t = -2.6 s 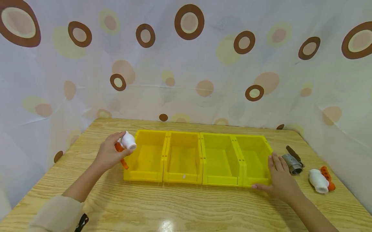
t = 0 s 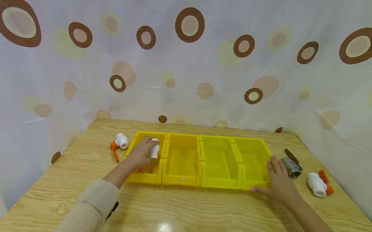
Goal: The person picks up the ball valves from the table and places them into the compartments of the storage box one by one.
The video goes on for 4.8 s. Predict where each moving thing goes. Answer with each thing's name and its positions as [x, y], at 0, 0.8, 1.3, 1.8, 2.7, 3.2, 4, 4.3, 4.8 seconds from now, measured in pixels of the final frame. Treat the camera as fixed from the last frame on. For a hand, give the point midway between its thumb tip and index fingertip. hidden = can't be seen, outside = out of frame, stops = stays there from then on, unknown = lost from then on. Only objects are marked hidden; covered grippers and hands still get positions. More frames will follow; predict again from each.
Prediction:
left hand: [161, 149] [161, 152] [162, 153] [162, 152] [161, 151] [160, 146] [150, 136] [144, 134] [131, 134]

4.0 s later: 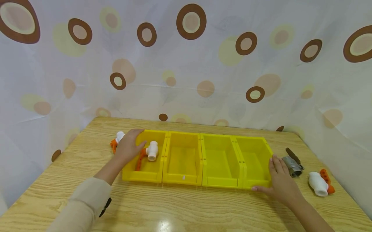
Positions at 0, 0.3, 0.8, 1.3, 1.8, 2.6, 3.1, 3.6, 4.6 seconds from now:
left hand: [151, 135] [144, 133] [131, 133] [131, 141] [132, 145] [132, 145] [132, 145] [132, 146] [130, 149]

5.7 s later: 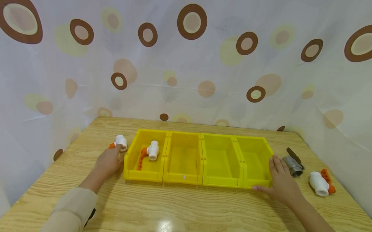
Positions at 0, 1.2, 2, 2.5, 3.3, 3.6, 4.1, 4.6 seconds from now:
left hand: [130, 152] [133, 143] [132, 145] [131, 145] [131, 146] [130, 147] [130, 149] [129, 145]

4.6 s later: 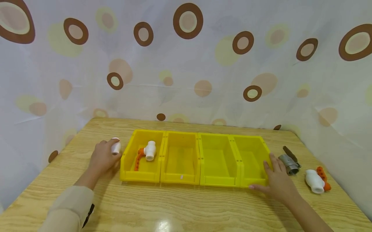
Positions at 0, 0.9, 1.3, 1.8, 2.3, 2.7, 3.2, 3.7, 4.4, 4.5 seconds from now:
white ball valve with orange handle: [115, 147] [116, 141] [119, 137] [123, 134] [126, 133] [131, 133] [136, 134] [145, 136] [155, 138] [157, 138]
left hand: [126, 146] [128, 140] [130, 136] [133, 133] [137, 133] [142, 132] [146, 134] [155, 136] [165, 138] [167, 138]

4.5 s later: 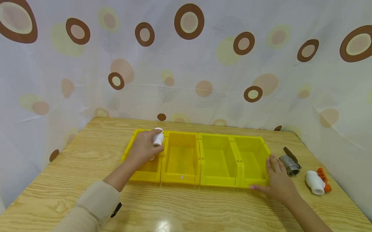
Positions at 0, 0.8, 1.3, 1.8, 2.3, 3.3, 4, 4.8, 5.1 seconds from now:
white ball valve with orange handle: [158, 138] [170, 138] [173, 139] [180, 140] [184, 144] [186, 150] stops
left hand: [167, 138] [179, 138] [183, 138] [189, 139] [193, 144] [195, 150] stops

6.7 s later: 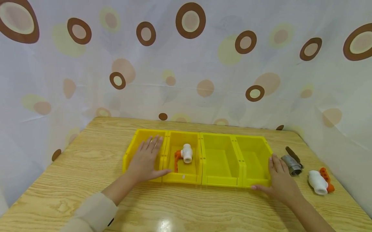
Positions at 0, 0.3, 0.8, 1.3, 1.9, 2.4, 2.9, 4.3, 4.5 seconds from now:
left hand: [171, 153] [164, 154] [154, 157] [151, 159] [150, 159] stops

